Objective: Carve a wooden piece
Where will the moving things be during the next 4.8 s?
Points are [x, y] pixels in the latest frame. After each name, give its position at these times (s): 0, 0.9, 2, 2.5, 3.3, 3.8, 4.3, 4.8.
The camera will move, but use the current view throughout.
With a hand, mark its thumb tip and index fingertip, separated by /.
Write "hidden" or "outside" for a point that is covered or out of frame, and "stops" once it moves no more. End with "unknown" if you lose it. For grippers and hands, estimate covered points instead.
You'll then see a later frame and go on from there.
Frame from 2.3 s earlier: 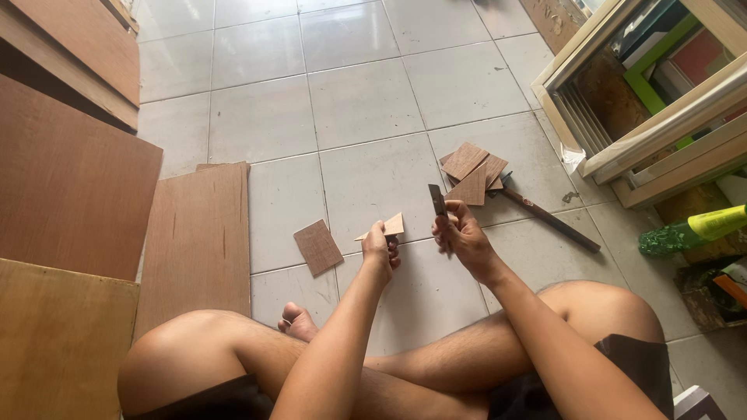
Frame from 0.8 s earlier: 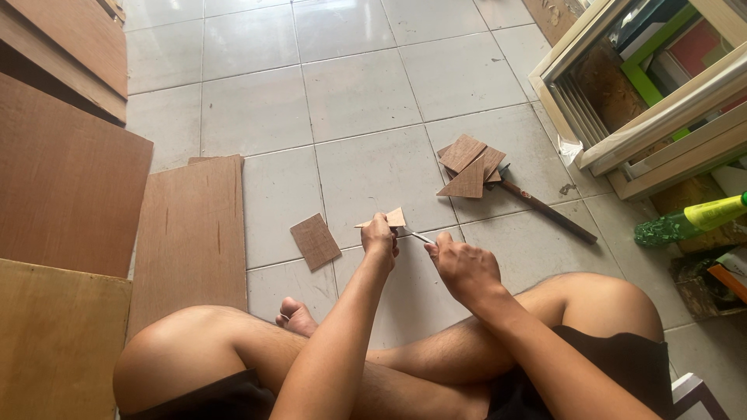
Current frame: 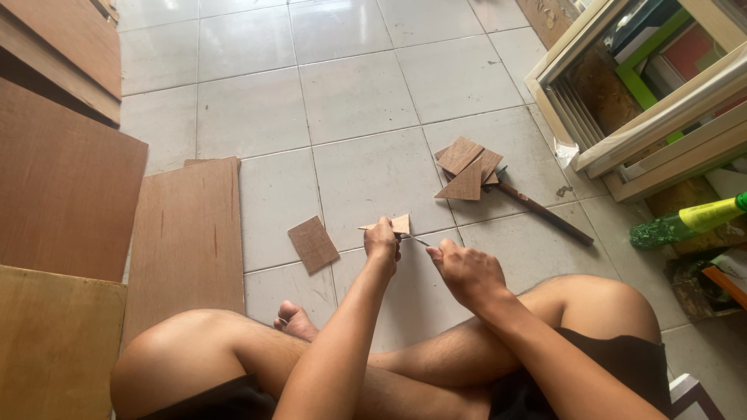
right hand: [430, 249]/[449, 263] [430, 250]/[449, 266] [428, 249]/[447, 266] [430, 253]/[450, 270] [427, 241]/[445, 257] [431, 229]/[446, 242] [427, 236]/[447, 252] [429, 239]/[449, 255]

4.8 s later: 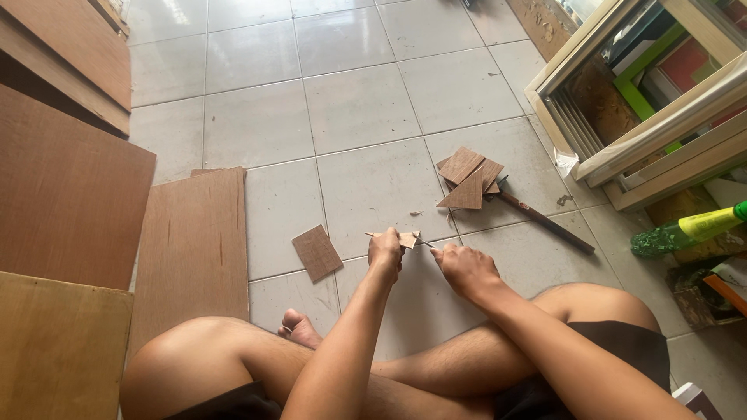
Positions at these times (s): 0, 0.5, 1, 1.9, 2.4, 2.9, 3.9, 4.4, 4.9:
utility knife: [431, 246] [430, 242] [459, 210] [454, 201] [453, 211] [430, 223] [416, 249] stops
triangular plywood piece: [403, 239] [404, 240] [411, 227] [404, 205] [420, 229] [392, 229] [382, 233] stops
left hand: [397, 237]/[404, 247] [399, 238]/[406, 248] [411, 225]/[401, 234] [407, 214]/[403, 204] [413, 229]/[401, 213] [394, 225]/[400, 238] [387, 229]/[380, 237] stops
right hand: [432, 247]/[451, 263] [437, 246]/[453, 258] [446, 211]/[448, 234] [438, 216]/[443, 222] [434, 215]/[444, 233] [435, 222]/[428, 247] [422, 248]/[443, 270] stops

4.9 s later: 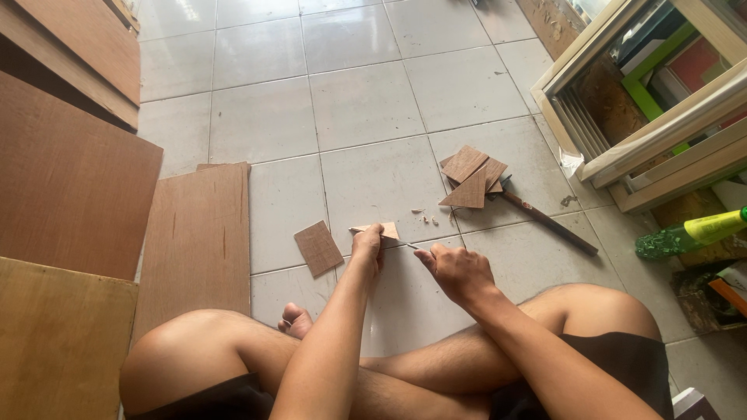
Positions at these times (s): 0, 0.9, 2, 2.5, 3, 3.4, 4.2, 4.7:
right hand: [418, 249]/[441, 269] [418, 248]/[441, 270] [416, 250]/[441, 267] [412, 244]/[436, 262] [417, 243]/[440, 263] [417, 234]/[438, 252] [412, 242]/[434, 262] [413, 241]/[434, 262]

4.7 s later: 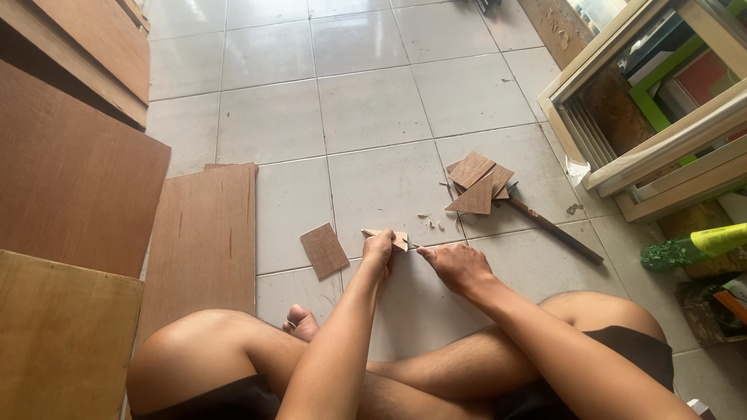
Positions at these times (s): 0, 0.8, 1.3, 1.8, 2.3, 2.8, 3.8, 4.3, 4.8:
utility knife: [419, 249] [430, 227] [527, 209] [536, 214] [448, 225] [460, 213] [430, 227] [425, 253] [422, 254]
triangular plywood piece: [394, 239] [397, 237] [491, 199] [517, 213] stops
triangular plywood piece: [475, 198] [475, 198] [475, 198] [487, 186] [408, 235] [418, 229] [404, 220] [391, 238] [391, 238]
left hand: [402, 236]/[395, 240] [401, 235]/[396, 242] [435, 217]/[433, 227] [460, 204]/[464, 199] [377, 237]/[383, 238] [402, 229]/[384, 225] [403, 223]/[397, 227] [387, 237]/[390, 247] [388, 237]/[391, 247]
right hand: [421, 245]/[441, 267] [429, 225]/[440, 252] [501, 205]/[501, 213] [511, 209]/[507, 205] [426, 234]/[425, 241] [436, 219]/[436, 211] [416, 234]/[415, 251] [428, 254]/[450, 282] [426, 253]/[450, 281]

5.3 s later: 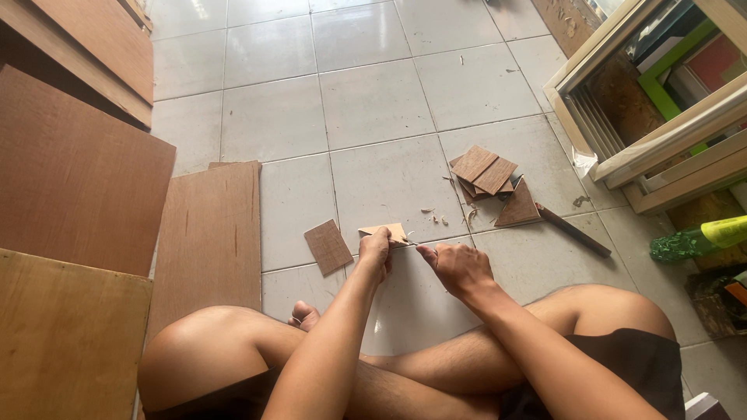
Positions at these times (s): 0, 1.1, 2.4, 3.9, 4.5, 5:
utility knife: [417, 245] [420, 237] [421, 251] [417, 240] [428, 227] [454, 212]
triangular plywood piece: [391, 233] [396, 236] [398, 236] [397, 236] [394, 230] [420, 213]
left hand: [390, 233]/[395, 242] [396, 238]/[396, 243] [399, 238]/[397, 242] [399, 237]/[396, 241] [394, 232]/[393, 242] [441, 233]/[424, 230]
right hand: [420, 243]/[442, 268] [422, 232]/[444, 256] [424, 246]/[450, 271] [417, 234]/[440, 260] [433, 228]/[441, 248] [433, 217]/[443, 236]

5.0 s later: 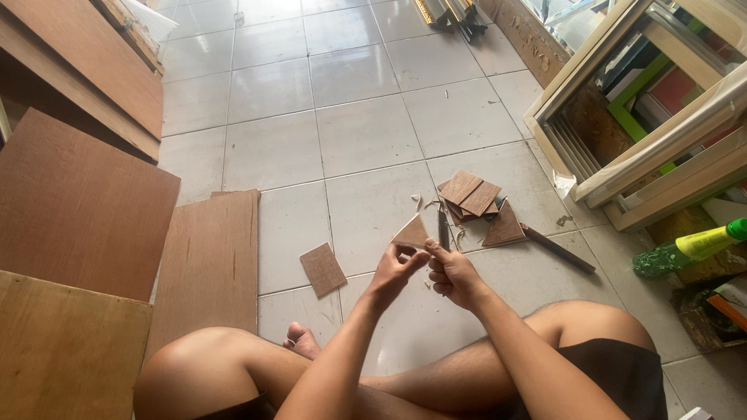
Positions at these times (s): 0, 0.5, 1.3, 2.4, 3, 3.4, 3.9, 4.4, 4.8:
utility knife: [444, 233] [419, 263] [418, 262] [414, 265] [416, 259] [414, 259] [417, 261] [441, 239] [524, 201]
triangular plywood piece: [412, 234] [391, 249] [391, 249] [392, 254] [393, 257] [394, 255] [395, 259] [401, 248] [492, 234]
left hand: [432, 253]/[417, 251] [390, 251]/[399, 261] [389, 250]/[399, 259] [386, 253]/[396, 264] [387, 254]/[394, 265] [388, 253]/[394, 263] [388, 257]/[392, 267] [397, 251]/[400, 263] [498, 233]/[493, 270]
right hand: [424, 239]/[434, 256] [420, 261]/[444, 290] [419, 260]/[443, 288] [419, 262]/[440, 289] [414, 255]/[435, 278] [416, 257]/[438, 280] [419, 258]/[439, 280] [447, 240]/[461, 269] [521, 202]/[509, 231]

